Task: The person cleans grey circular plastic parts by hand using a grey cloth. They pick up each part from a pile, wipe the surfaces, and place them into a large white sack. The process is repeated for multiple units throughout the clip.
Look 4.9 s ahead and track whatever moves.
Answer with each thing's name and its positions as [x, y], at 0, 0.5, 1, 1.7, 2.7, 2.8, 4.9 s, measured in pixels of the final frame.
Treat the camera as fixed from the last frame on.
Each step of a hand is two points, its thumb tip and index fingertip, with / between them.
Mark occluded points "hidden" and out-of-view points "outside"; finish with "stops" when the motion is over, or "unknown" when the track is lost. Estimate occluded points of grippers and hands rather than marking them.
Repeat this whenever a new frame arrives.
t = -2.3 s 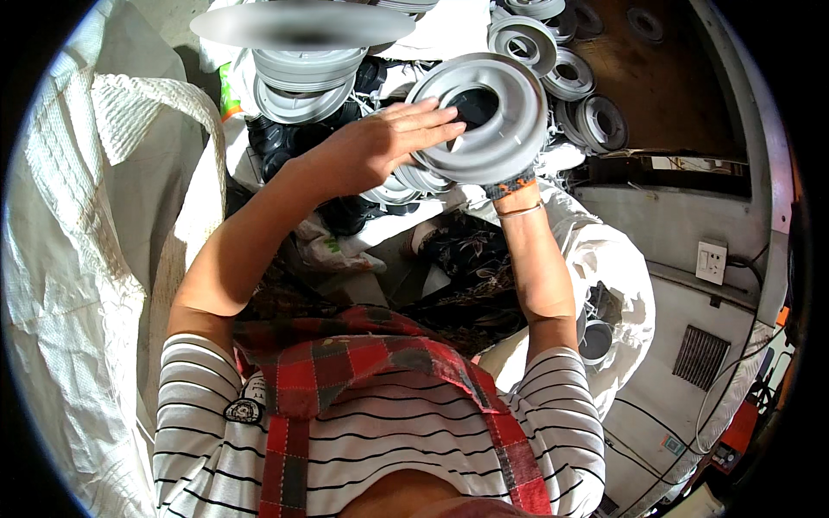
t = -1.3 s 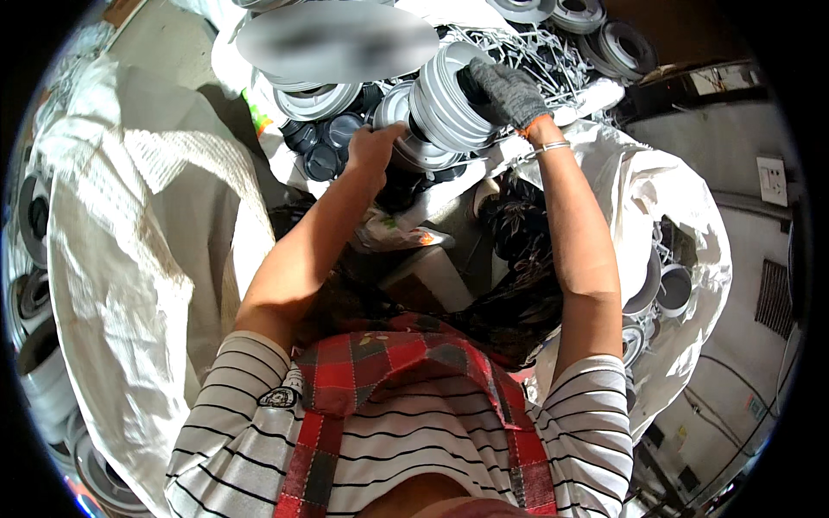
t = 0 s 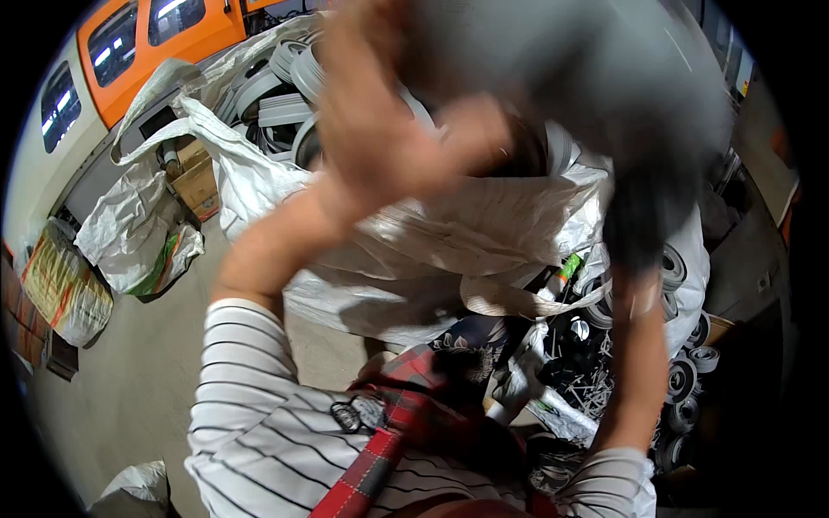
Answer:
grey plastic ring stack: [563, 71] [550, 139] stops
bunch of grey plastic rings: [659, 284] [659, 284] [659, 284] [659, 284] [674, 291] [679, 293] hidden
left hand: [519, 99]/outside [263, 200]/[296, 129] [270, 233]/[276, 200] [614, 332]/[606, 338] [646, 291]/[647, 278] [648, 292]/[649, 278] [470, 395]/[501, 356]
right hand: [649, 175]/[669, 131] [402, 211]/[416, 156] [440, 230]/[442, 214] [650, 320]/[657, 313] [697, 322]/[693, 316] [698, 323]/[694, 317] [665, 375]/[667, 377]

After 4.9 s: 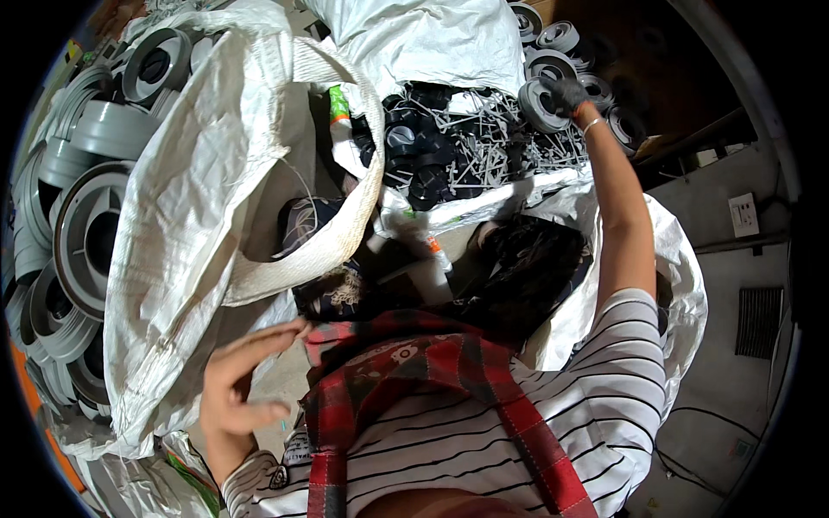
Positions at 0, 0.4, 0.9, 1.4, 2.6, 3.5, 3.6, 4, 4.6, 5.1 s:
grey plastic ring: [544, 104] [546, 108] [512, 25] hidden hidden hidden hidden hidden hidden hidden
grey plastic ring: [624, 128] hidden hidden hidden [628, 128] [493, 114] stops
grey plastic ring: hidden hidden hidden hidden [598, 97] [607, 105] [597, 103] [528, 74] [467, 115] [467, 115]
left hand: [295, 420]/[286, 342] [343, 282]/[342, 253] [346, 276]/[347, 244] [364, 232]/[379, 212] [456, 223]/[479, 211] [462, 232]/[481, 215] [463, 235]/[479, 216] [462, 222]/[482, 208] [455, 244]/[476, 220] [462, 243]/[477, 222]
right hand: [527, 85]/[532, 83] [534, 114]/[548, 103] [502, 33]/[512, 17] [377, 49]/[385, 34] [605, 127]/[622, 129] [605, 118]/[603, 129] [603, 119]/[598, 125] [549, 105]/[547, 105] [556, 56]/[571, 52] [545, 67]/[560, 54]

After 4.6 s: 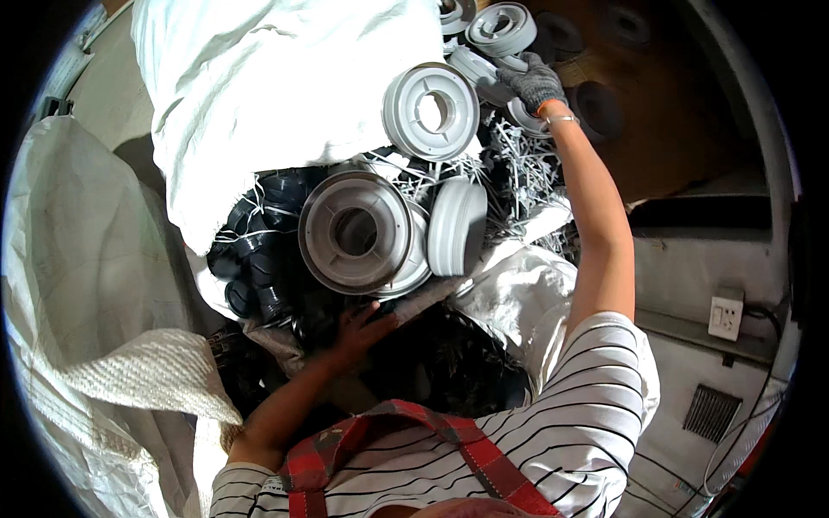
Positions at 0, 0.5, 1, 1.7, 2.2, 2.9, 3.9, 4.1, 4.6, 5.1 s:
grey plastic ring: hidden hidden [490, 92] [484, 93] [482, 91] [480, 153] [357, 230] stops
grey plastic ring: hidden hidden hidden hidden hidden hidden [482, 87] [496, 93] [493, 112] [400, 210]
left hand: [372, 347]/[392, 323] [380, 349]/[393, 329] [377, 347]/[392, 322] [375, 354]/[389, 332] [377, 353]/[390, 333] [377, 329]/[394, 321] [384, 352]/[391, 324] [376, 347]/[390, 328] [374, 334]/[393, 316] [320, 369]/[317, 318]
right hand: [499, 68]/[522, 55] [476, 72]/[499, 50] [469, 198]/[485, 179] [496, 76]/[509, 71] [493, 79]/[498, 77] [464, 134]/[457, 108] [485, 100]/[505, 88] [497, 105]/[520, 97] [520, 116]/[524, 117] [460, 250]/[454, 223]

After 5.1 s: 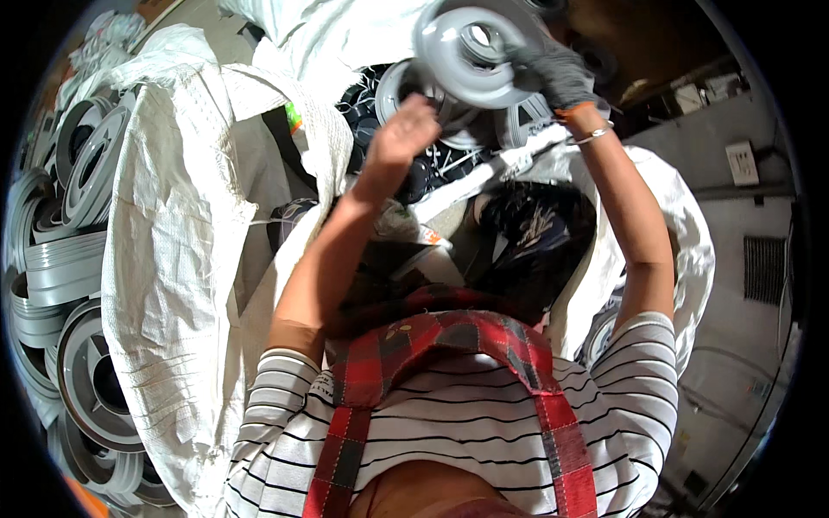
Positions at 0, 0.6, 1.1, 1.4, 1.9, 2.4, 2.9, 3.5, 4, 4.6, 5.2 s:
grey plastic ring: [408, 93] [429, 83] [462, 54] [462, 54] [462, 54] [462, 54] [462, 54] [462, 54] [462, 54] [455, 55] [350, 94]
grey plastic ring: [477, 49] [399, 95] [341, 139] [329, 117] [387, 130] [419, 148] [420, 147] [439, 134] [420, 132] [406, 176] [407, 180]
black plastic cap: hidden hidden hidden hidden [443, 112] [421, 144] [426, 139] hidden hidden [406, 179] [403, 179]
left hand: [433, 137]/[431, 109] [330, 123]/[339, 121] [346, 124]/[353, 124] [358, 123]/[361, 126] [366, 129]/[368, 121] [385, 139]/[394, 133] [385, 138]/[403, 136] [406, 186]/[409, 150] [409, 183]/[408, 142] [392, 186]/[393, 170] [317, 116]/[325, 96]
right hand: [514, 69]/[507, 55] [423, 172]/[415, 133] [434, 127]/[437, 114] [409, 205]/[408, 183] [445, 96]/[450, 89] [404, 165]/[416, 113] [405, 151]/[418, 123] [428, 134]/[420, 120] [430, 136]/[429, 131] [465, 71]/[468, 55] [404, 95]/[399, 85]

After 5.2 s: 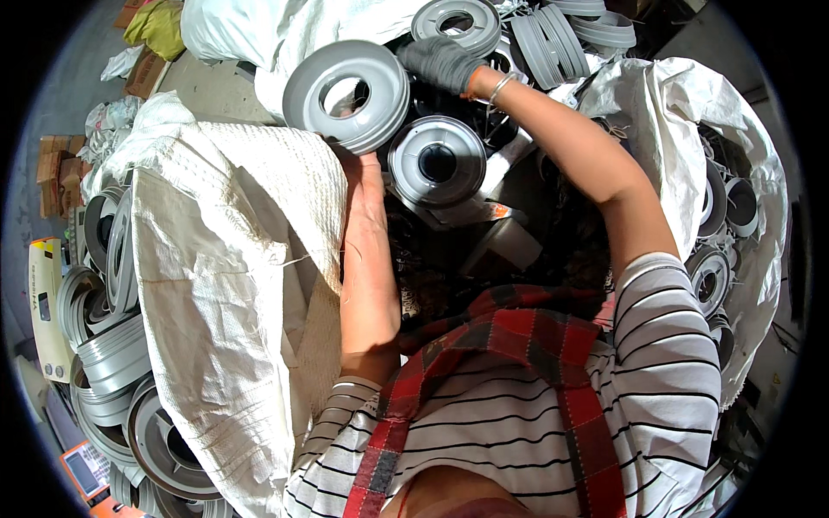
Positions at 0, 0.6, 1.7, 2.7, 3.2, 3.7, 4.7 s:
grey plastic ring: [456, 28] [456, 28] [456, 28] [412, 14] [320, 99] [365, 96] [419, 64]
grey plastic ring: [347, 96] [379, 112] [405, 92] [407, 142] [429, 124] stops
black plastic cap: hidden [382, 95] hidden [404, 140] [403, 137] hidden hidden
black plastic cap: hidden hidden hidden hidden [381, 62] [371, 85] hidden
left hand: [321, 131]/[325, 107] [352, 117]/[363, 104] [433, 159]/[414, 110] [374, 125]/[359, 122] [315, 129]/[304, 116] [347, 114]/[349, 98] [441, 139]/[418, 105]
right hand: [409, 75]/[400, 67] [402, 108]/[408, 95] [435, 82]/[416, 79] [421, 31]/[422, 9] [392, 60]/[391, 54] [388, 93]/[394, 79] [427, 99]/[408, 73]

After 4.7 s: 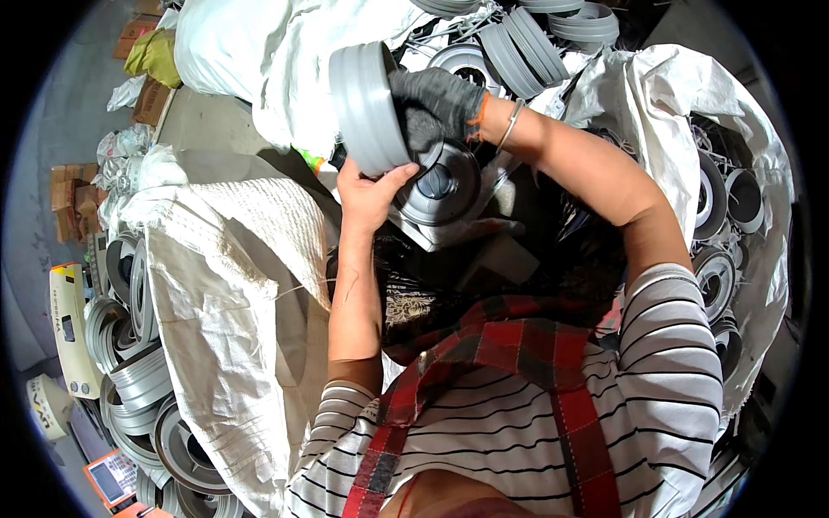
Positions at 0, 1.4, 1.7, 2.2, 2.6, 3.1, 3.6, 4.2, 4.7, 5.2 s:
grey plastic ring: [462, 71] [459, 82] [461, 69] [361, 76] [358, 85] [341, 87] [375, 91] [375, 93] [370, 80] [388, 71]
grey plastic ring: [370, 109] [366, 114] [366, 111] hidden hidden hidden hidden hidden hidden [351, 100]
black plastic cap: hidden hidden hidden hidden hidden [463, 51] [384, 83] [392, 92] [392, 70] hidden
left hand: [412, 171]/[389, 138] [403, 145]/[371, 113] [390, 138]/[363, 116] [323, 109]/[341, 86] [324, 108]/[335, 90] [334, 103]/[327, 89] [350, 103]/[362, 88] [350, 106]/[360, 93] [396, 119]/[381, 105] [400, 143]/[386, 91]
right hand: [395, 133]/[375, 109] [460, 120]/[455, 102] [453, 91]/[435, 43] [454, 65]/[453, 57] [491, 143]/[487, 141] [460, 38]/[470, 34] [389, 67]/[392, 53] [402, 109]/[372, 58] [383, 89]/[381, 64] [406, 57]/[397, 69]

